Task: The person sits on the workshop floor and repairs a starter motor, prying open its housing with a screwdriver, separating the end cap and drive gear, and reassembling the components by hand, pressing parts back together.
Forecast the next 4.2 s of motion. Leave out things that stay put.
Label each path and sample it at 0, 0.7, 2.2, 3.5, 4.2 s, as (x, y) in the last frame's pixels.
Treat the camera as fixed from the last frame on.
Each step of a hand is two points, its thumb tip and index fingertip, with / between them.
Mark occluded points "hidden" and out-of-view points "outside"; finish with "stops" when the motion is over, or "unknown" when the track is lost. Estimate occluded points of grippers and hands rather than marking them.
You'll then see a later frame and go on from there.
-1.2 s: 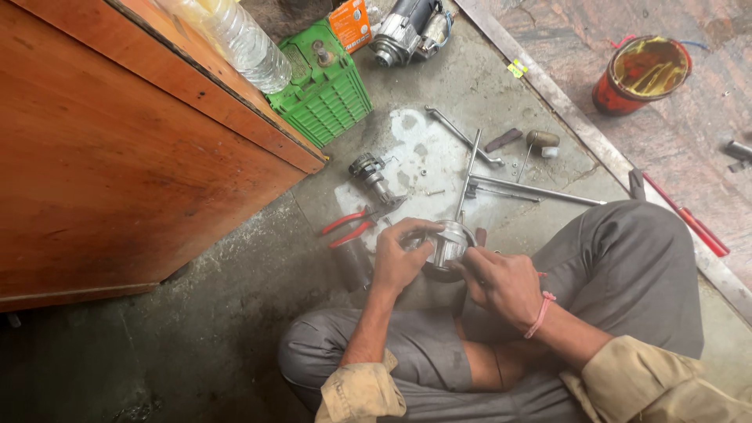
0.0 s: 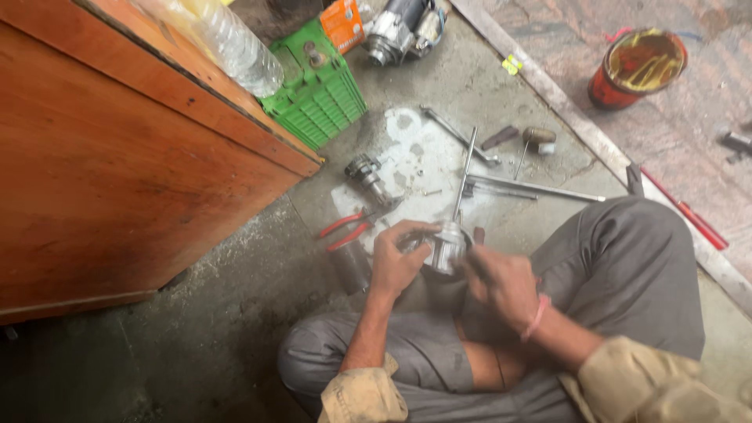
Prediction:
right hand: (459, 263)/(469, 261) (457, 265)/(471, 262) (470, 260)/(465, 253) (480, 284)/(465, 260) (477, 269)/(469, 256)

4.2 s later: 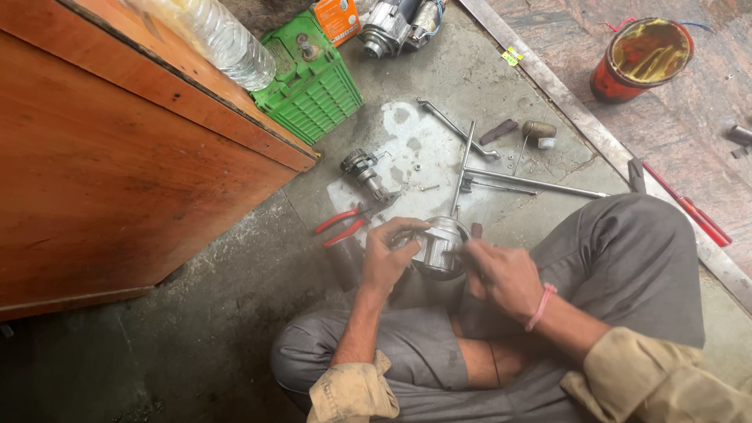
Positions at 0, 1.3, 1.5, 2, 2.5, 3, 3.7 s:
right hand: (471, 268)/(462, 254) (461, 259)/(463, 252) (463, 269)/(456, 250) (464, 263)/(457, 246) (463, 260)/(458, 248) (468, 285)/(456, 261) (461, 252)/(458, 239)

